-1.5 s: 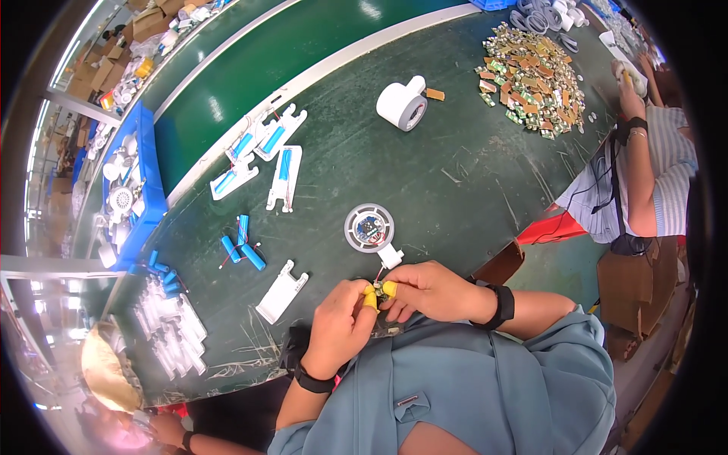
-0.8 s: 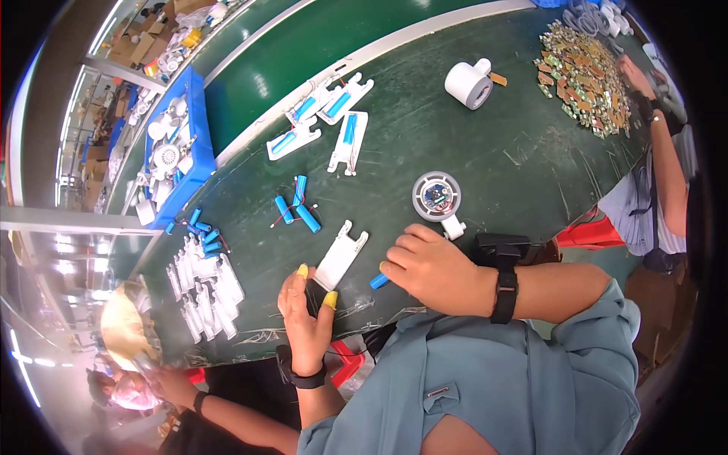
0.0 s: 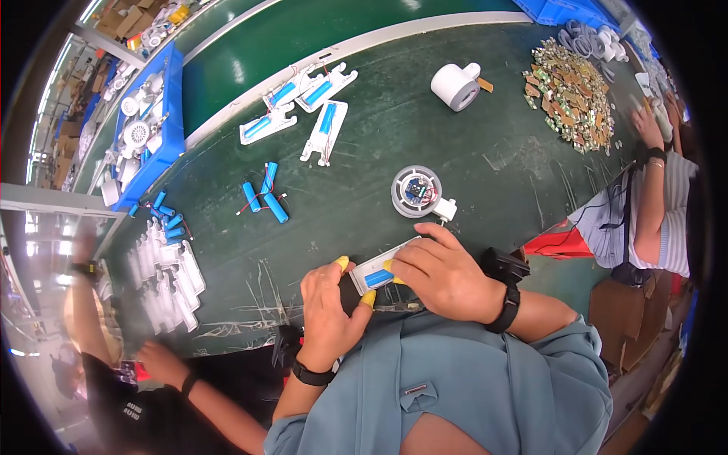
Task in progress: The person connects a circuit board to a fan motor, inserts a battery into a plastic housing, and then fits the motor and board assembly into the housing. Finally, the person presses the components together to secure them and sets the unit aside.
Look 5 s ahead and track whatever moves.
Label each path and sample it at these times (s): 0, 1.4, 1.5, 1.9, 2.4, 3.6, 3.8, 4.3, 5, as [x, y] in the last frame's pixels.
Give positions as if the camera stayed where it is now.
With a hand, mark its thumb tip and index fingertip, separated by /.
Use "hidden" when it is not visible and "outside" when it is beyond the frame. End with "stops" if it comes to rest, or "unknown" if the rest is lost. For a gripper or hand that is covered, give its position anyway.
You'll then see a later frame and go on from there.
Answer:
white fan motor with wired circuit board: [417, 192] [191, 305] [148, 281] [113, 319] [120, 313] [120, 313] [120, 313] [120, 313] hidden
white plastic housing: [379, 270] [197, 343] [164, 325] [122, 265] [130, 270] [130, 270] [130, 270] [130, 270] hidden
blue battery with wire lead: [380, 276] [216, 343] [173, 325] [120, 262] hidden hidden hidden hidden hidden
white plastic housing: [192, 268] [192, 268] [192, 268] [192, 268] [271, 265] [365, 246] [365, 246] [383, 270] [372, 265]
blue battery with wire lead: [276, 207] [276, 207] [276, 207] [276, 207] [276, 207] [382, 284] [393, 292] [381, 275] [360, 269]
left hand: [366, 298]/[345, 260] [171, 307]/[184, 289] [134, 306]/[139, 298] [138, 273]/[137, 272] [290, 306]/[284, 290] [377, 336]/[383, 310] [360, 307]/[348, 270] [369, 298]/[359, 265] [344, 296]/[330, 264]
right hand: [411, 276]/[395, 265] [453, 244]/[438, 225] [451, 244]/[436, 226] [443, 246]/[431, 228] [439, 251]/[429, 233] [407, 327]/[397, 321] [416, 306]/[407, 295] [405, 279]/[394, 270] [428, 265]/[413, 240]

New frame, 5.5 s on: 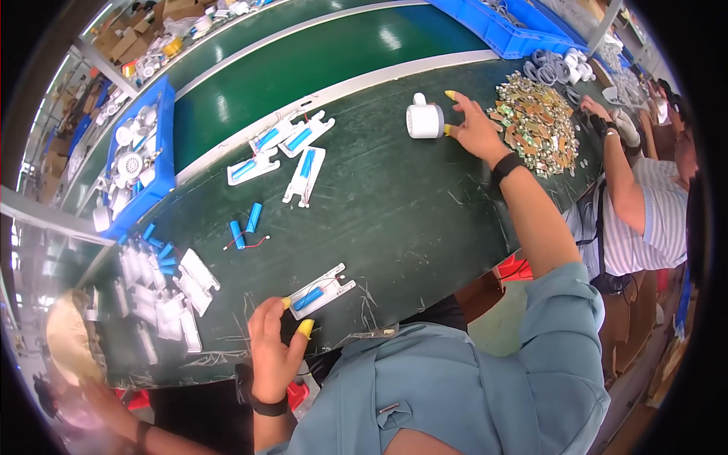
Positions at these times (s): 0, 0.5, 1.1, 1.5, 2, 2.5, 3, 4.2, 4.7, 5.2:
white plastic housing: [318, 292] [330, 288] [338, 283] [334, 301] [305, 300] stops
white fan motor with wired circuit board: [425, 119] [423, 124] [404, 260] [396, 261] [398, 258] [396, 261] [393, 264] [384, 267] [390, 263] [411, 282]
left hand: [300, 331]/[283, 304] [327, 315]/[319, 289] [340, 303]/[339, 288] [354, 320]/[357, 312] [349, 323]/[350, 311] [349, 325]/[351, 314] [356, 330]/[359, 315] [349, 334]/[355, 320] [345, 328]/[350, 316] [352, 328]/[359, 315]
right hand: [451, 127]/[449, 97] [450, 122]/[446, 117] [397, 307]/[385, 317] [372, 310]/[364, 320] [380, 314]/[365, 305] [377, 319]/[369, 324] [381, 319]/[375, 327] [370, 322]/[361, 329] [407, 291]/[404, 247] [421, 305]/[427, 257]

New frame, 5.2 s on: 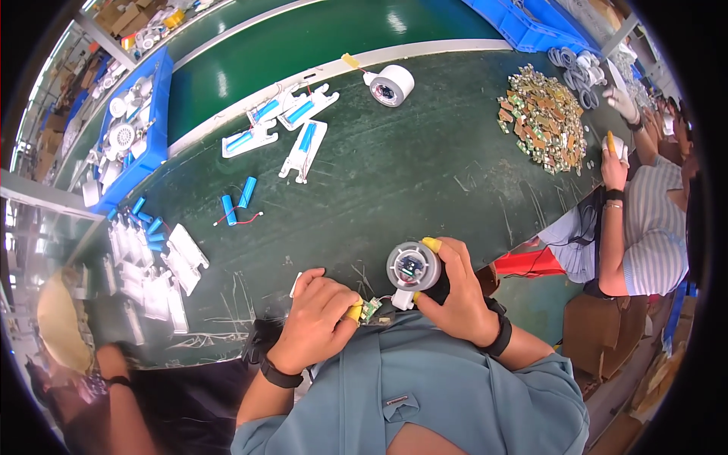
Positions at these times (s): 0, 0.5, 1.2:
white plastic housing: [297, 286] [300, 323] [101, 306]
white fan motor with wired circuit board: [413, 268] [328, 295] [87, 285]
left hand: [347, 313]/[355, 300] [281, 307]/[287, 291] [140, 266]/[127, 251]
right hand: [420, 293]/[430, 243] [414, 285]/[413, 239] [406, 272]/[401, 239]

